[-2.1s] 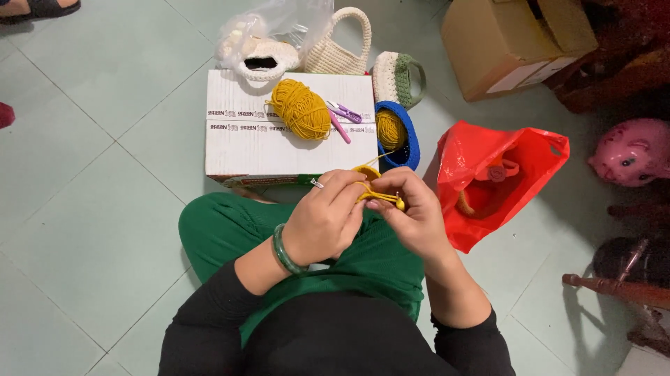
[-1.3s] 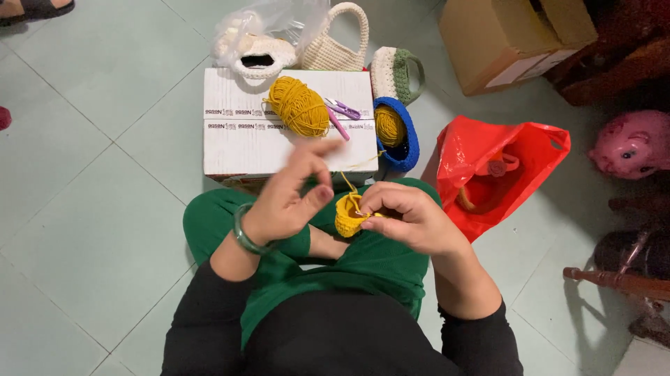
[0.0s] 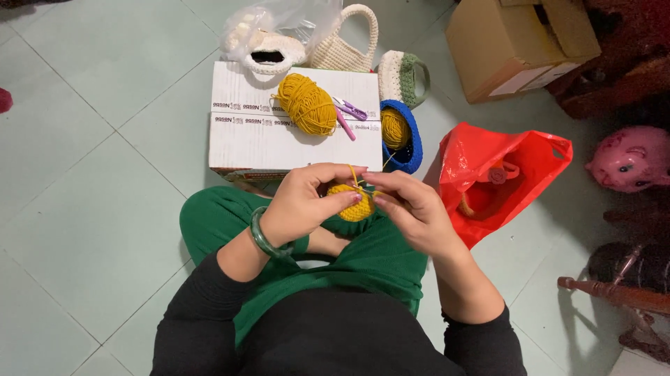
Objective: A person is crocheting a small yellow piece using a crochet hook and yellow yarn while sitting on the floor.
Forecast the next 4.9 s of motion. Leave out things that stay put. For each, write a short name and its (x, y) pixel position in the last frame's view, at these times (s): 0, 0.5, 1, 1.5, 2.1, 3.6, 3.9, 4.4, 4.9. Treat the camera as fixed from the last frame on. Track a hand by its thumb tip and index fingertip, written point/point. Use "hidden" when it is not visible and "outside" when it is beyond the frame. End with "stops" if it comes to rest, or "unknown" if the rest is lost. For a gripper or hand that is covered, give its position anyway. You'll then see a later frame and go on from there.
small yellow crocheted piece: (352, 204) (353, 204) (350, 213) (355, 192) (364, 168) (373, 177) (356, 192) (347, 210) (386, 184)
yellow-handled crochet hook: (381, 194) (377, 194) (389, 194) (402, 193) hidden (387, 201) (384, 181) (385, 197) (402, 210)
left hand: (356, 199)/(361, 175) (359, 198)/(364, 173) (354, 213)/(366, 194) (365, 196)/(374, 178) (370, 170)/(368, 144) (381, 178)/(388, 164) (367, 188)/(374, 157) (360, 200)/(381, 178) (383, 196)/(382, 197)
right hand: (376, 198)/(363, 178) (376, 197)/(364, 182) (397, 203)/(371, 205) (400, 195)/(374, 183) (382, 173)/(375, 163) (389, 188)/(387, 174) (389, 184)/(387, 177) (393, 197)/(387, 195) (408, 194)/(394, 188)

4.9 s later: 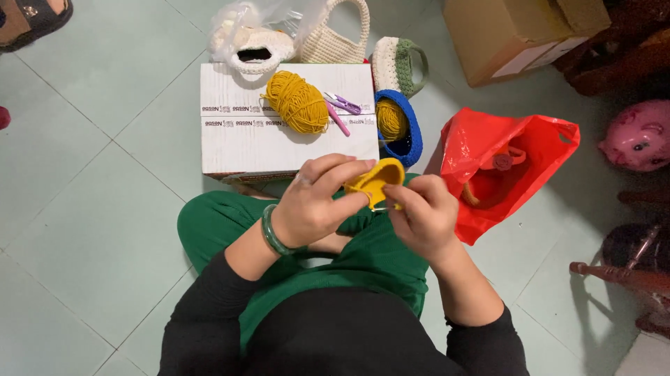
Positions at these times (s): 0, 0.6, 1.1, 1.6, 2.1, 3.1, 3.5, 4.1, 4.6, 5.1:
small yellow crocheted piece: (376, 181) (376, 178) (373, 183) (362, 187) (356, 174) (357, 178) (359, 175) (363, 162) (367, 168) (349, 188)
yellow-handled crochet hook: (394, 207) (404, 202) (406, 202) (379, 201) (384, 182) (396, 196) (383, 195) (384, 182) (397, 188) (386, 190)
left hand: (371, 193)/(371, 195) (353, 192)/(353, 191) (354, 187)/(343, 193) (347, 192)/(347, 189) (337, 188)/(339, 170) (346, 202)/(353, 184) (329, 180)/(337, 174) (306, 189)/(308, 183) (340, 242)/(341, 140) (352, 200)/(355, 183)
right hand: (400, 190)/(384, 184) (405, 181)/(400, 174) (402, 190)/(385, 191) (365, 199)/(372, 189) (362, 189)/(393, 130) (384, 188)/(370, 188) (385, 178)/(377, 174) (388, 165)/(380, 164) (386, 192)/(381, 178) (367, 207)/(369, 201)

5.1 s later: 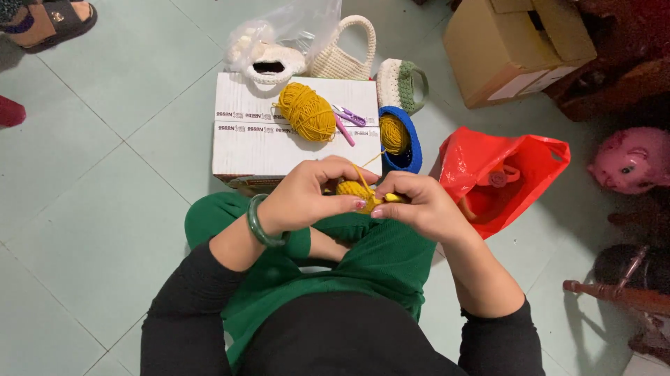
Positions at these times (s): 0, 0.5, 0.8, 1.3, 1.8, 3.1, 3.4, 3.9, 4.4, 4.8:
small yellow crocheted piece: (357, 194) (356, 193) (350, 184) (349, 185) (348, 189) (353, 171) (357, 175) (362, 175) (370, 174) (372, 186)
yellow-handled crochet hook: (392, 197) (392, 193) (384, 190) (376, 192) (374, 196) (396, 196) (396, 195) (398, 193) stops
left hand: (360, 206)/(363, 189) (363, 202)/(373, 173) (361, 191)/(367, 171) (362, 196)/(367, 165) (357, 194)/(364, 172) (368, 185)/(376, 176) (369, 185)/(376, 173) (374, 184)/(374, 177) (378, 186)/(376, 180) (376, 191)/(376, 178)
right hand: (374, 213)/(375, 207) (372, 212)/(375, 207) (385, 196)/(377, 167) (380, 195)/(367, 171) (378, 197)/(366, 178) (395, 196)/(377, 186) (396, 195)/(375, 181) (399, 195)/(376, 178) (401, 194)/(380, 176) (392, 191)/(381, 180)

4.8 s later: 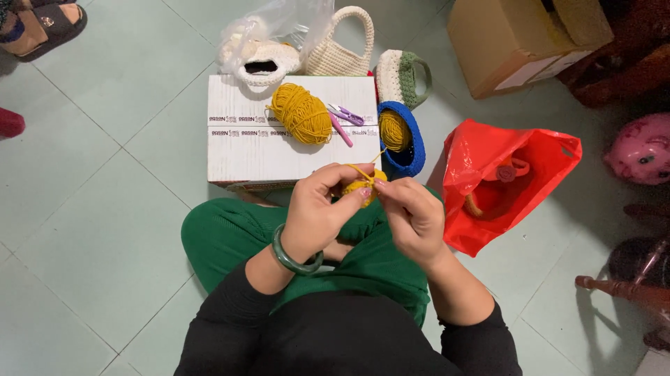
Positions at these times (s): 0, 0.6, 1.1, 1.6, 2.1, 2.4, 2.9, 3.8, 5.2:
small yellow crocheted piece: (363, 188) (356, 186) (353, 172) (357, 173) (357, 166) (365, 180) (357, 195) (360, 211) (352, 220)
yellow-handled crochet hook: (396, 196) (400, 201) (395, 197) (398, 197) hidden hidden hidden (398, 206) (398, 213)
left hand: (367, 193)/(367, 179) (370, 203)/(375, 190) (368, 190)/(370, 183) (368, 190)/(370, 185) (374, 184)/(376, 167) (372, 193)/(367, 179) (359, 196)/(373, 184) (367, 212)/(377, 190) (362, 222)/(380, 204)
right hand: (385, 192)/(373, 181) (403, 200)/(382, 197) (398, 200)/(372, 183) (398, 198)/(374, 182) (393, 191)/(376, 175) (391, 190)/(374, 175) (395, 201)/(375, 190) (400, 204)/(373, 194) (398, 213)/(375, 205)

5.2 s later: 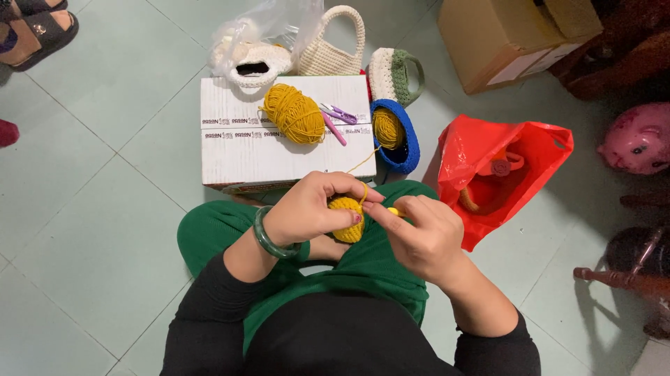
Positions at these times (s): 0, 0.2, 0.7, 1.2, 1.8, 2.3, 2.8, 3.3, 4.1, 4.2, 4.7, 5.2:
small yellow crocheted piece: (347, 219) (346, 223) (347, 222) (350, 220) (360, 218) (352, 192) (356, 189) (347, 198) (349, 204) (350, 203) (353, 188) (349, 205)
yellow-handled crochet hook: (393, 211) (392, 213) (393, 211) (394, 208) (379, 207) (376, 196) (376, 197) (371, 185) (376, 201) stops
left hand: (356, 221)/(374, 203) (355, 222)/(375, 205) (355, 221)/(373, 205) (358, 222)/(373, 206) (363, 224)/(377, 205) (365, 202)/(367, 184) (366, 185)/(366, 176) (356, 195)/(360, 167) (358, 205)/(369, 189) (359, 208)/(367, 188) (353, 213)/(368, 193) (356, 218)/(366, 197)
right hand: (392, 211)/(369, 204) (393, 213)/(366, 205) (395, 214)/(369, 206) (396, 211)/(368, 205) (393, 217)/(374, 208) (381, 205)/(368, 181) (378, 195)/(371, 177) (378, 189)/(371, 181) (381, 207)/(367, 189) (380, 207)/(370, 191) (381, 208)/(368, 196) (383, 209)/(373, 198)

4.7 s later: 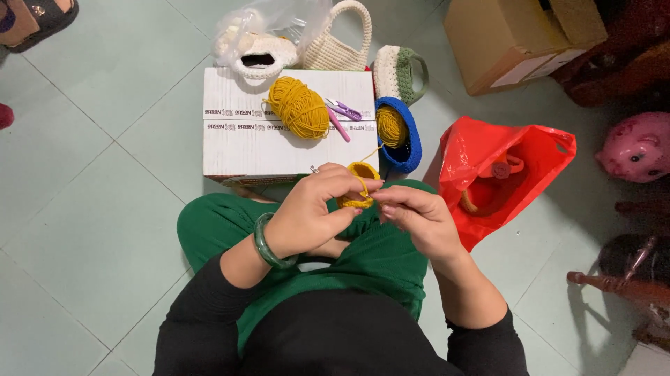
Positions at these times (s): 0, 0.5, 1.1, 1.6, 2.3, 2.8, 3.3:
small yellow crocheted piece: (359, 186) (355, 202) (350, 173) (346, 159) (356, 184) (367, 189) (352, 195)
yellow-handled crochet hook: (378, 202) (379, 201) (399, 206) hidden hidden (380, 196) (377, 184)
left hand: (359, 210)/(374, 191) (362, 216)/(372, 195) (364, 200)/(378, 190) (366, 177)/(383, 160) (358, 189)/(370, 179) (368, 197)/(378, 185) (357, 198)/(375, 163)
right hand: (385, 207)/(373, 195) (388, 208)/(378, 197) (404, 207)/(378, 196) (394, 196)/(374, 178) (393, 199)/(373, 184) (386, 201)/(376, 183) (384, 197)/(383, 185)

